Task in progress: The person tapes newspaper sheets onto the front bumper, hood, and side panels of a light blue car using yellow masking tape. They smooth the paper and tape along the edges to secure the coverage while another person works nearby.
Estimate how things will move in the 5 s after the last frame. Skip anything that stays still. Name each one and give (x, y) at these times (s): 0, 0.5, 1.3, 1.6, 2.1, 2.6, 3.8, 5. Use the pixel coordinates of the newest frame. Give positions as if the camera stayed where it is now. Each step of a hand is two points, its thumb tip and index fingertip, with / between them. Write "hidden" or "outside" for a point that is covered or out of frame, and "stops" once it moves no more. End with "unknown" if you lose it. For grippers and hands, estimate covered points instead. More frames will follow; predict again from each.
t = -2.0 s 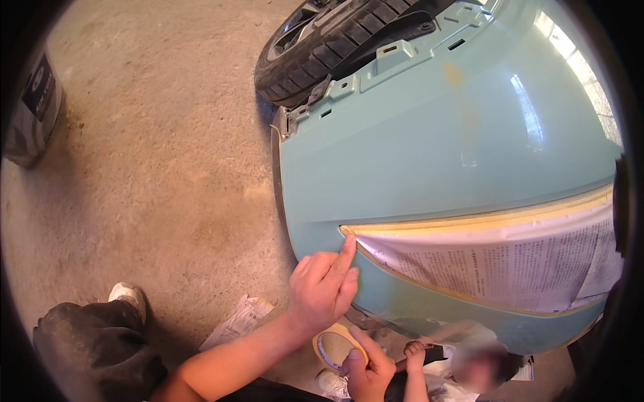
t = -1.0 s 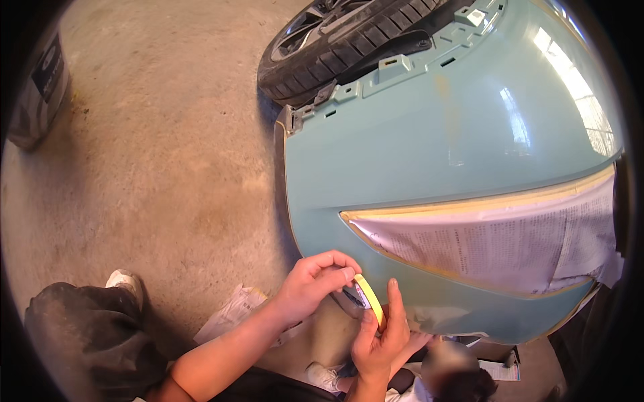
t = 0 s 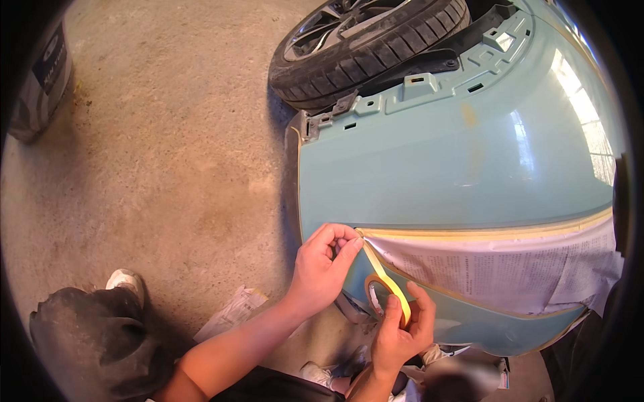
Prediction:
roll of yellow masking tape: (387, 299) (388, 296) (385, 296) (361, 309) (330, 347) (354, 333) (373, 297) (377, 299)
left hand: (358, 243)/(354, 242) (361, 241)/(355, 239) (362, 242)/(341, 240) (363, 245)/(341, 244) (353, 230)/(334, 234) (342, 224)/(331, 229) (354, 236)/(350, 235) (358, 238)/(335, 236)
right hand: (391, 295)/(411, 284) (398, 293)/(414, 282) (394, 294)/(404, 282) (379, 303)/(378, 287) (342, 335)/(337, 326) (371, 331)/(372, 316) (382, 309)/(398, 288) (388, 305)/(403, 284)

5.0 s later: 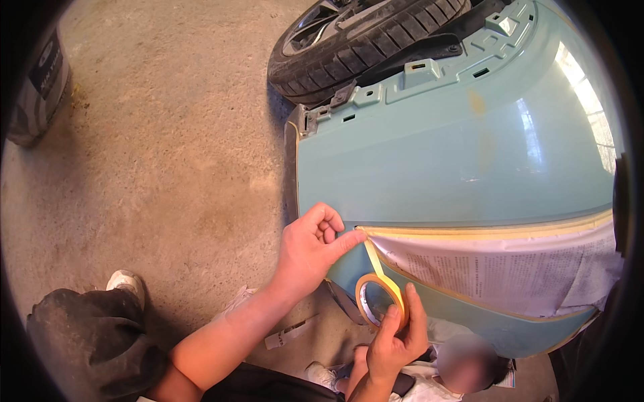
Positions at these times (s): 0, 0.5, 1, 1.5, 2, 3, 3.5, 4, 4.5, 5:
roll of yellow masking tape: (381, 301) (357, 324) (313, 359) (326, 361) (325, 359) (360, 376) hidden hidden hidden (527, 394)
left hand: (361, 238)/(337, 235) (368, 247)/(337, 236) (368, 260)/(351, 230) (359, 250)/(356, 225) (340, 235)/(330, 212) (435, 288)/(468, 221) (455, 276)/(486, 225) (496, 257)/(531, 230) (521, 247)/(557, 222) (507, 295)/(551, 225)
right hand: (394, 308)/(409, 286) (376, 318)/(376, 297) (322, 352)/(310, 336) (335, 354)/(330, 339) (330, 353)/(326, 335) (361, 374)/(362, 361) (358, 362)/(355, 349) (345, 346)/(341, 336) (416, 368)/(417, 355) (523, 391)/(546, 357)

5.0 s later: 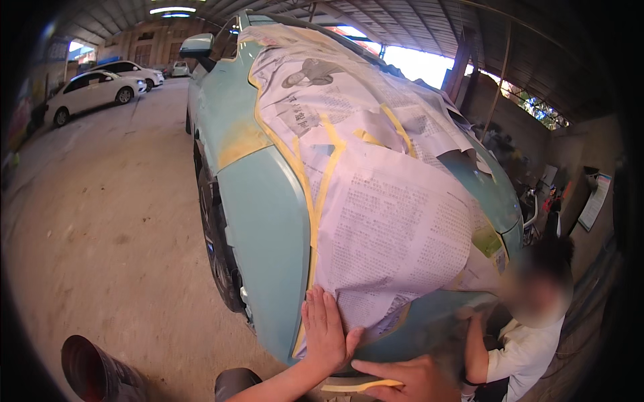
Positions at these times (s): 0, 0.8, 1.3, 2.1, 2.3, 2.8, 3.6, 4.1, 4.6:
roll of yellow masking tape: (380, 387) (364, 337) (363, 339) (366, 387) (378, 389) (377, 360) (373, 347) (374, 347) (390, 357)
newspaper sheet with dense text: (382, 241) (382, 241) (382, 241) (382, 241) (382, 241) (355, 237) (358, 229) (371, 226) (387, 224)
left hand: (361, 328)/(323, 294) (339, 352)/(307, 332) (332, 365)/(303, 346) (302, 374)/(280, 353) (303, 359)/(284, 336) (355, 306)/(385, 298) (347, 291)/(377, 285) (369, 285)/(387, 278) (376, 287)/(391, 271)
right hand: (373, 387)/(363, 366) (346, 331)/(333, 297) (348, 331)/(335, 298) (354, 377)/(343, 349) (366, 381)/(362, 354) (371, 348)/(389, 311) (361, 331)/(387, 290) (363, 329)/(389, 286) (382, 348)/(412, 301)

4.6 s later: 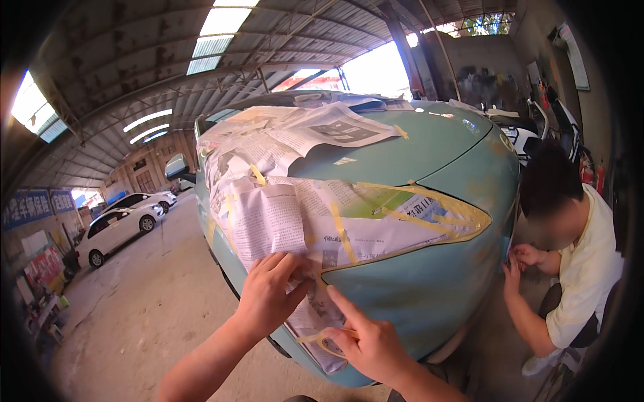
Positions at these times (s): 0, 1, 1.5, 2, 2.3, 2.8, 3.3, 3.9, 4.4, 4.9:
roll of yellow masking tape: (335, 342) (339, 337) (310, 324) (304, 316) (305, 316) (305, 317) (308, 317) (310, 317) (319, 319) (319, 337)
newspaper sheet with dense text: (274, 239) (279, 254) stops
left hand: (308, 286)/(305, 270) (291, 254)/(287, 251) (304, 214)/(297, 209) (304, 193)/(297, 189) (306, 193)/(300, 190) (307, 194)/(302, 190) (309, 206)/(304, 189) (314, 228)/(305, 192) (317, 264)/(306, 190) (314, 265)/(301, 193)
right hand: (327, 335)/(335, 288) (330, 324)/(346, 290) (319, 319)/(320, 290) (315, 303)/(314, 270) (309, 302)/(311, 271) (314, 303)/(312, 275) (318, 302)/(316, 273) (317, 301)/(319, 272) (334, 318)/(337, 287) (330, 321)/(324, 292)

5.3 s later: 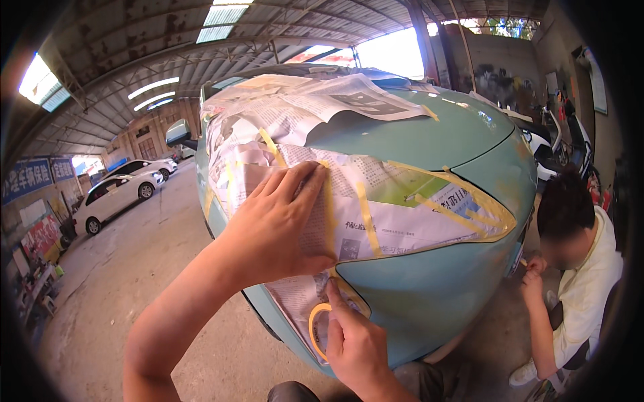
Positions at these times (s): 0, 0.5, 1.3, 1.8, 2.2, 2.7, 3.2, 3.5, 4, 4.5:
roll of yellow masking tape: (325, 332) (326, 329) (330, 326) (330, 333) (258, 388) (302, 385) (328, 380) (328, 379) stops
left hand: (325, 257)/(317, 168) (321, 265)/(318, 173) (316, 277)/(324, 173) (323, 284)/(320, 174) (325, 283)/(321, 176) (339, 289)/(327, 203) (330, 307)/(340, 274) (325, 307)/(331, 272) (331, 298)/(338, 265) (342, 275)/(343, 230)
right hand: (331, 318)/(332, 282) (328, 321)/(331, 283) (332, 322)/(336, 286) (339, 326)/(339, 295) (260, 381)/(252, 373) (313, 365)/(301, 355) (341, 364)/(327, 354) (342, 364)/(329, 353) (343, 358)/(331, 347) (346, 358)/(333, 347)

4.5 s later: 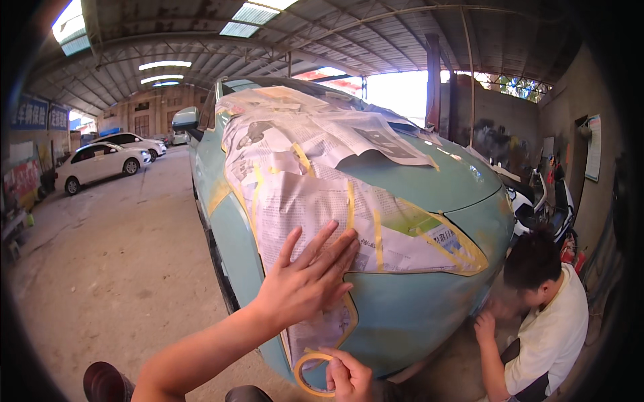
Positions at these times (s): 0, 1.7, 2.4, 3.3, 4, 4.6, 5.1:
roll of yellow masking tape: (316, 374) (371, 325) (388, 290) (393, 293) (389, 289) (385, 289) (400, 305)
left hand: (341, 285)/(352, 247) (327, 307)/(323, 301) (332, 273)/(324, 271) (332, 276)/(324, 275) (330, 277)/(309, 249) (350, 274)/(346, 228) (349, 274)/(355, 221)
right hand: (333, 359)/(321, 349) (364, 336)/(353, 317) (391, 304)/(377, 279) (392, 304)/(378, 281) (393, 306)/(377, 278) (390, 303)/(378, 278) (402, 318)/(389, 297)

